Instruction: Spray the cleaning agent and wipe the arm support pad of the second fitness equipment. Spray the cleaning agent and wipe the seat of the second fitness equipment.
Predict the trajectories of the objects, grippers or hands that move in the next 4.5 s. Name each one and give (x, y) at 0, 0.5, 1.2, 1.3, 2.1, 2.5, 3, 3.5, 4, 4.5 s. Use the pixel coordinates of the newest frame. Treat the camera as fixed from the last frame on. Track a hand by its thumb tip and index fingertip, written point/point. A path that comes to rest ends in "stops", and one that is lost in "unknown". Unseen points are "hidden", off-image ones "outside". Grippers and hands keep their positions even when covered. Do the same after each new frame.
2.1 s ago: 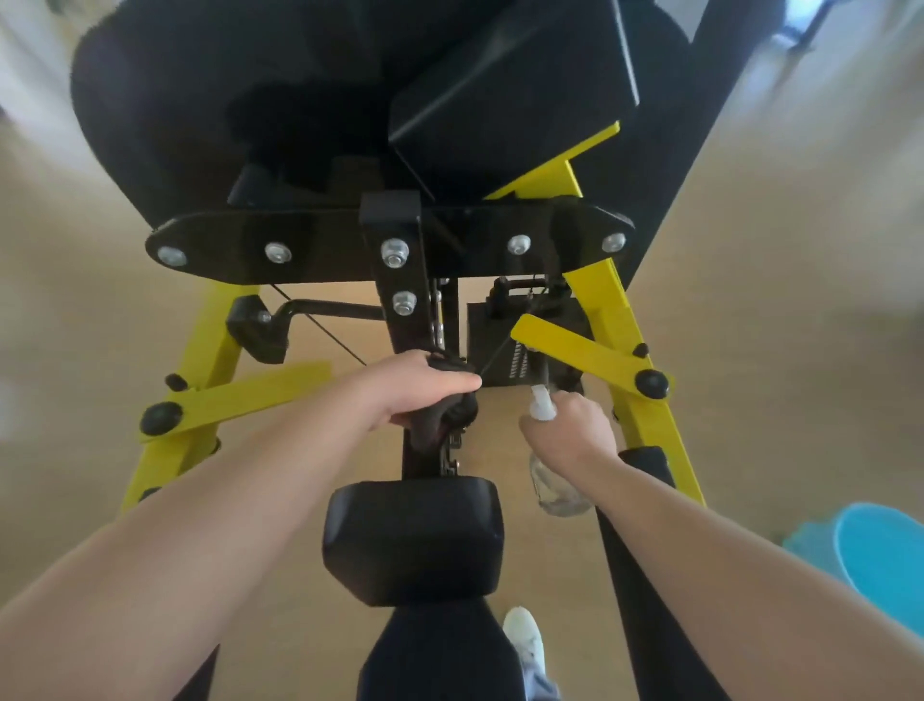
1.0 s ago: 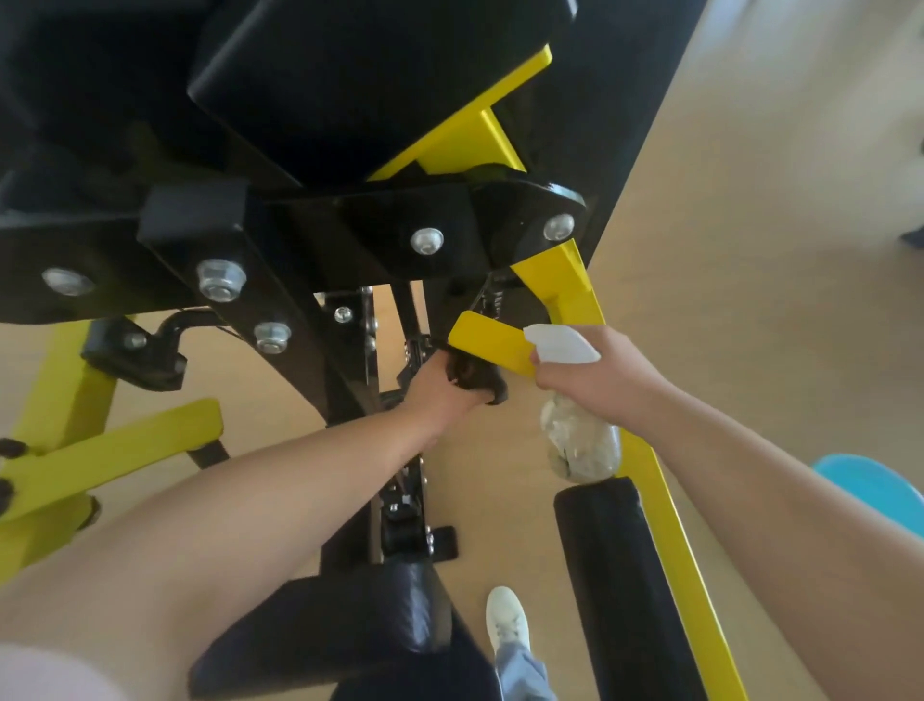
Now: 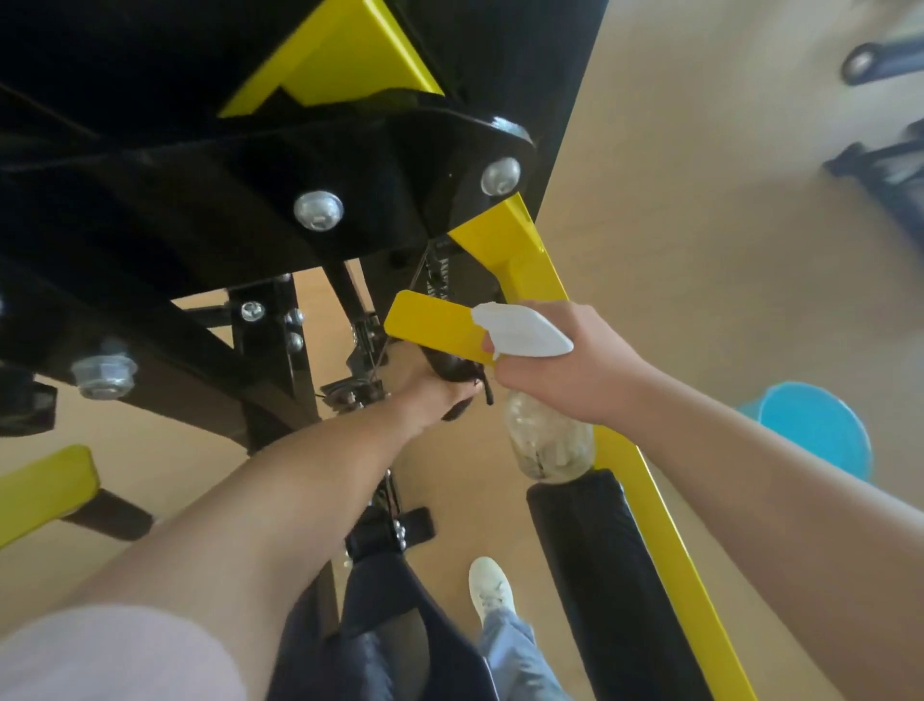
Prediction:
clear spray bottle with white trigger: (543, 402) (541, 403) (542, 401) (541, 405) (539, 407) (540, 406) (542, 600) outside outside outside
dark gray and red towel: (456, 376) (441, 377) (447, 380) (450, 379) (449, 394) (404, 421) (344, 513) outside outside outside
left hand: (484, 382)/(464, 369) (451, 348)/(450, 335) (465, 353)/(457, 342) (475, 373)/(449, 344) (474, 386)/(446, 388) (425, 381)/(415, 391) (236, 432)/(286, 424) outside outside outside
right hand: (492, 365)/(486, 343) (490, 361)/(495, 347) (495, 365)/(489, 346) (493, 366)/(490, 348) (489, 372)/(493, 350) (486, 367)/(486, 341) (455, 579)/(455, 483) outside outside outside

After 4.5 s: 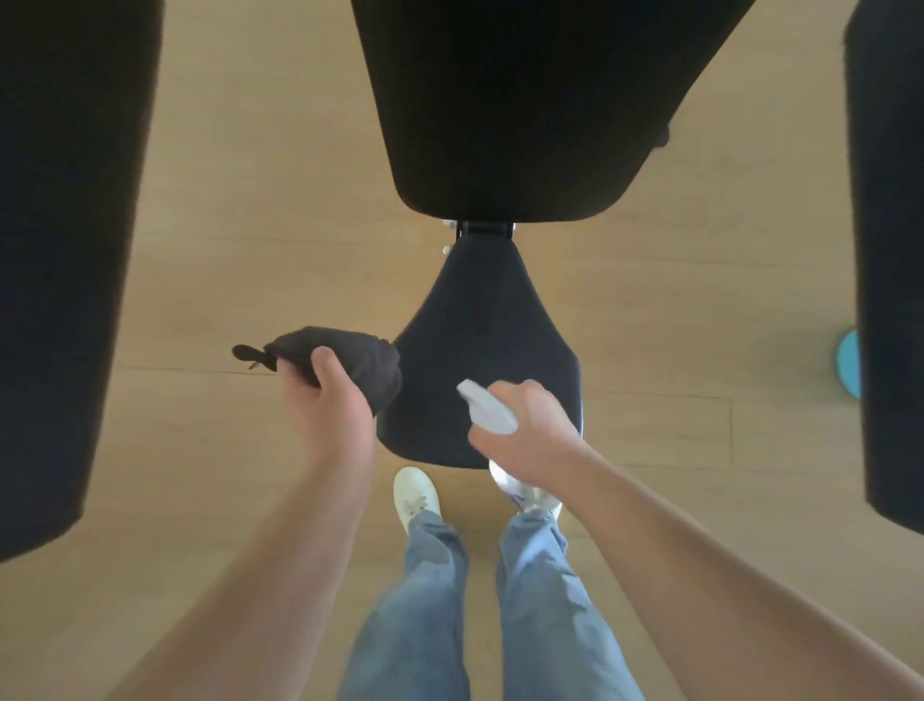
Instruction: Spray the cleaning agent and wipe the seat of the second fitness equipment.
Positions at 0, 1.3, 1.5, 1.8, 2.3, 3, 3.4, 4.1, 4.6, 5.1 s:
clear spray bottle with white trigger: (511, 451) (546, 416) (569, 405) (598, 418) (601, 393) (634, 427) (627, 440) (551, 450) (511, 442) (507, 384)
dark gray and red towel: (341, 364) (497, 270) (503, 267) (511, 388) (516, 266) (551, 409) (562, 359) (461, 419) (412, 421) (451, 294)
left hand: (318, 355)/(321, 331) (514, 291)/(492, 256) (511, 298)/(511, 270) (509, 413)/(506, 410) (536, 270)/(528, 252) (561, 446)/(580, 428) (566, 386)/(570, 398) (497, 460)/(486, 465) (431, 443)/(441, 403) (443, 277)/(435, 256)
right hand: (475, 425)/(489, 419) (524, 382)/(540, 390) (550, 365)/(560, 370) (580, 376)/(595, 389) (583, 356)/(593, 361) (620, 391)/(623, 389) (615, 404)/(618, 401) (539, 416)/(537, 406) (500, 411)/(499, 399) (495, 351)/(494, 339)

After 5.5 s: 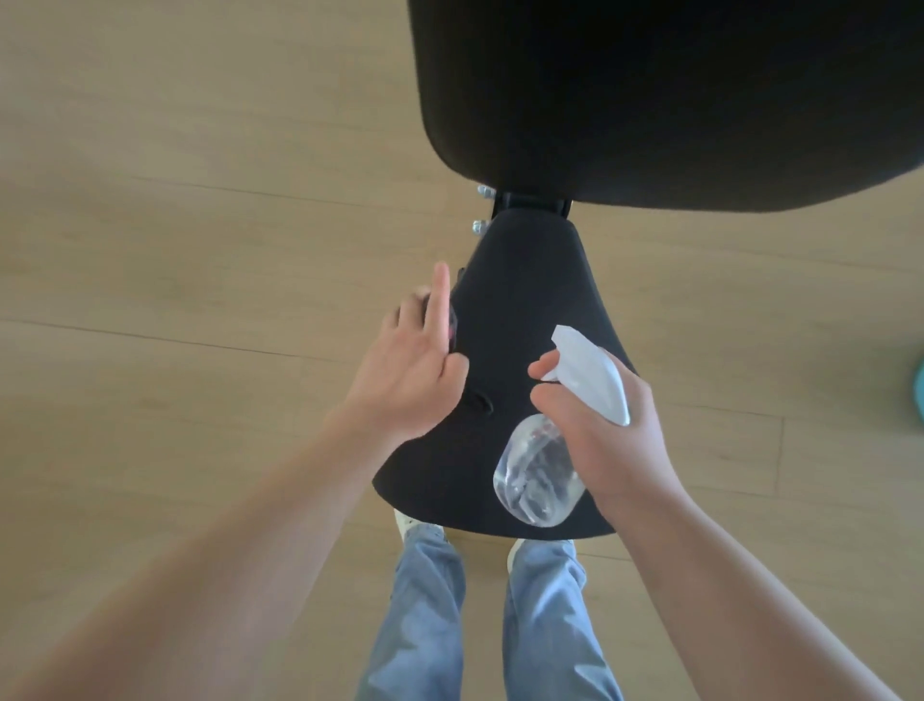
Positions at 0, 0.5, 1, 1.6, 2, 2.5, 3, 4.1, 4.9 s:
clear spray bottle with white trigger: (554, 437) (645, 421) (690, 440) (728, 472) (771, 519) (777, 544) (697, 573) (576, 626) outside
dark gray and red towel: (445, 325) (536, 267) (514, 224) (612, 276) (627, 364) (649, 487) (574, 331) (429, 450) (563, 507)
left hand: (450, 346)/(437, 264) (527, 212)/(526, 202) (553, 213)/(526, 190) (633, 279)/(593, 272) (603, 498)/(601, 506) (665, 483)/(655, 480) (549, 349)/(582, 317) (427, 476)/(429, 474) (545, 535)/(549, 519)
right hand: (540, 392)/(540, 374) (640, 374)/(640, 356) (679, 398)/(687, 383) (721, 429)/(732, 415) (753, 469)/(758, 448) (772, 496)/(782, 474) (691, 520)/(701, 503) (569, 564)/(572, 543) (680, 694)/(688, 682)

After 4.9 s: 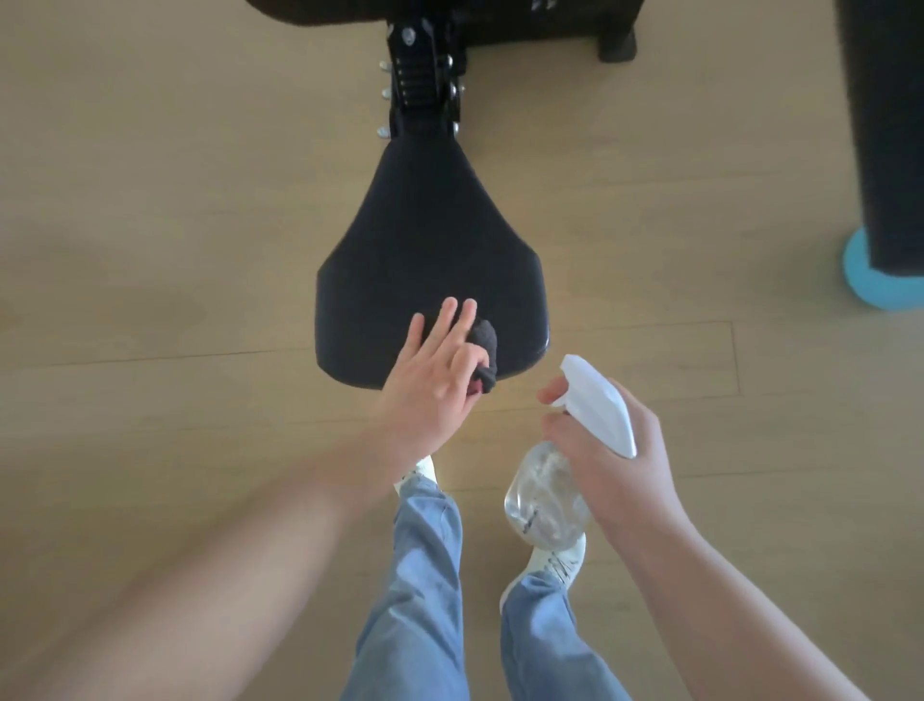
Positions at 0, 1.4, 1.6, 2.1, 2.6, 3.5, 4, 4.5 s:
clear spray bottle with white trigger: (562, 463) (461, 433) (466, 424) (433, 380) (474, 393) (534, 382) (524, 339) (554, 370)
dark gray and red towel: (478, 356) (329, 347) (317, 299) (340, 250) (403, 322) (488, 347) (484, 144) (489, 315)
left hand: (468, 382)/(468, 367) (329, 324)/(302, 317) (305, 295)/(326, 312) (362, 261)/(341, 233) (414, 341)/(410, 298) (484, 380)/(508, 347) (493, 161)/(496, 127) (472, 323)/(496, 282)
right hand: (549, 421)/(547, 402) (448, 391)/(440, 370) (453, 385)/(445, 365) (422, 344)/(417, 326) (461, 360)/(456, 338) (525, 344)/(525, 328) (521, 305)/(523, 284) (543, 334)/(544, 315)

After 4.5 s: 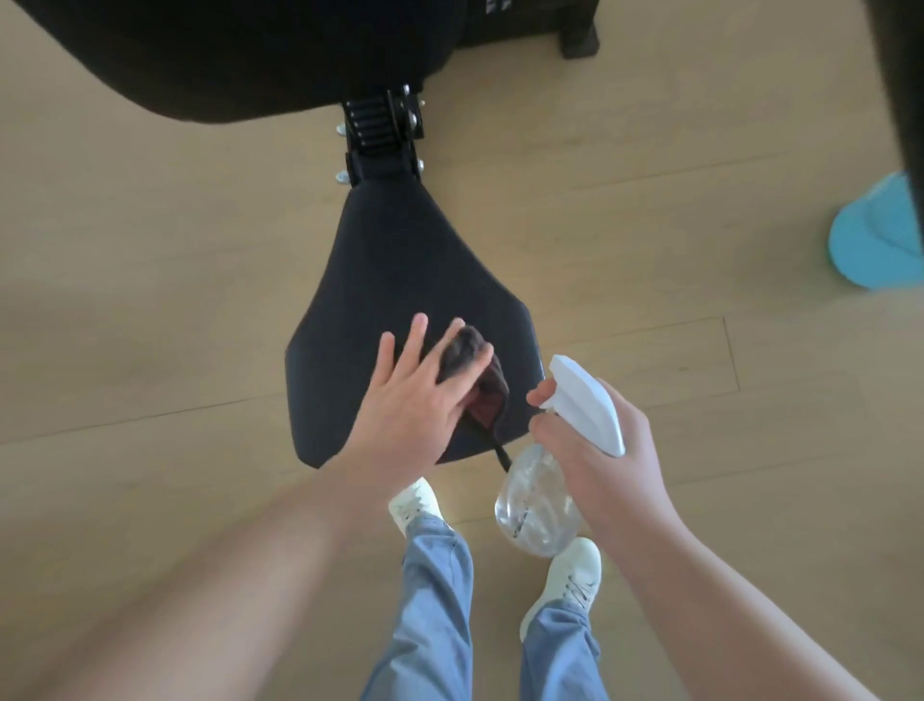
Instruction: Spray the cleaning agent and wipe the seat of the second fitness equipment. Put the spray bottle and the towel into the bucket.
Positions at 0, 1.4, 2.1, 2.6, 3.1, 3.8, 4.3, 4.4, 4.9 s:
clear spray bottle with white trigger: (553, 465) (419, 420) outside outside hidden outside outside outside (827, 224)
dark gray and red towel: (474, 379) (378, 216) (455, 557) outside hidden outside outside outside (845, 183)
left hand: (456, 389)/(477, 341) (379, 218)/(357, 208) (459, 533)/(444, 552) outside unknown
right hand: (536, 421)/(535, 402) (407, 381)/(401, 361) (598, 631)/(607, 588) outside unknown

